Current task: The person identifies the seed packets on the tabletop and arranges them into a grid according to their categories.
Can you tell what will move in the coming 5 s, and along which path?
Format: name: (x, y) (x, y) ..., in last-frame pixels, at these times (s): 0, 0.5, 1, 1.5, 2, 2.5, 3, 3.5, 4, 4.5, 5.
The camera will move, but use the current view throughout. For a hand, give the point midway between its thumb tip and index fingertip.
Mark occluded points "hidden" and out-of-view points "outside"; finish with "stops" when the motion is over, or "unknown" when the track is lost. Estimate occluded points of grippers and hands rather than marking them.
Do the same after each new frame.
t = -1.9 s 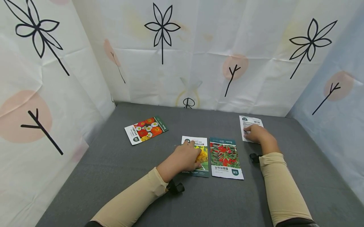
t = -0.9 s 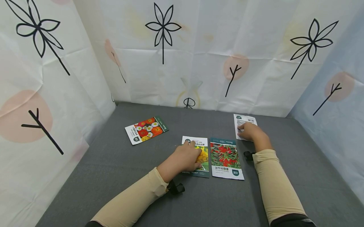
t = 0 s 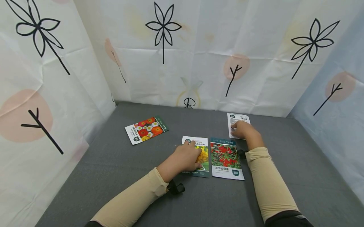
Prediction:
white seed packet with printed text: (239, 126) (235, 125) (231, 125) (226, 125) (222, 124) stops
right hand: (231, 129) (226, 129) (222, 128) (216, 128) stops

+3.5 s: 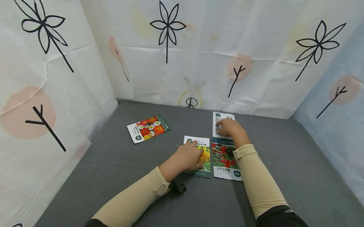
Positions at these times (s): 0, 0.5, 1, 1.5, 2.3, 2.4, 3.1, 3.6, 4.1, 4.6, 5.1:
left hand: (202, 161) (202, 162) (203, 161) (202, 162) (199, 151) (198, 148) (178, 130) (165, 129) (157, 127) (151, 131) (152, 132)

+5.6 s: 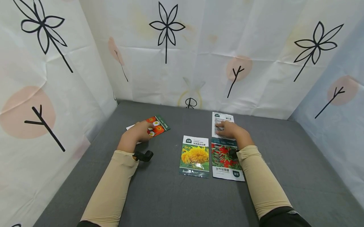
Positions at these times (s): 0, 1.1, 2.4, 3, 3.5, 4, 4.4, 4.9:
seed packet with red, orange and white daisies: (148, 129) (148, 129) (149, 129) (150, 129) (155, 130) (156, 130) stops
left hand: (151, 133) (152, 133) (156, 132) (156, 131) (159, 134) (160, 132) (161, 134) (162, 135)

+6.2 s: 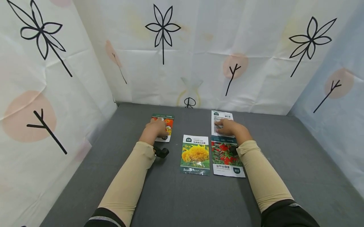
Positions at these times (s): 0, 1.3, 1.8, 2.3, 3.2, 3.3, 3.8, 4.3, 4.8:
seed packet with red, orange and white daisies: (162, 128) (168, 125) (171, 124) (174, 123) (177, 121) (177, 121) (179, 120) (182, 120) (185, 120)
left hand: (166, 132) (173, 128) (176, 127) (179, 125) (182, 123) (182, 123) (184, 123) (187, 123) (191, 123)

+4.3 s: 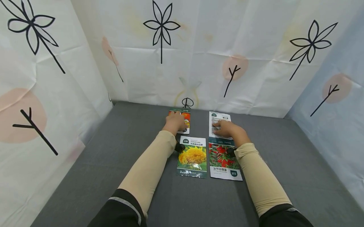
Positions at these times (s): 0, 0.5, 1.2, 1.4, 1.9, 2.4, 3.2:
seed packet with red, orange and white daisies: (179, 121) (183, 121) (187, 122) (188, 122) (192, 123) (195, 124) (195, 124)
left hand: (184, 124) (188, 124) (193, 125) (194, 125) (199, 125) (202, 125) (203, 125)

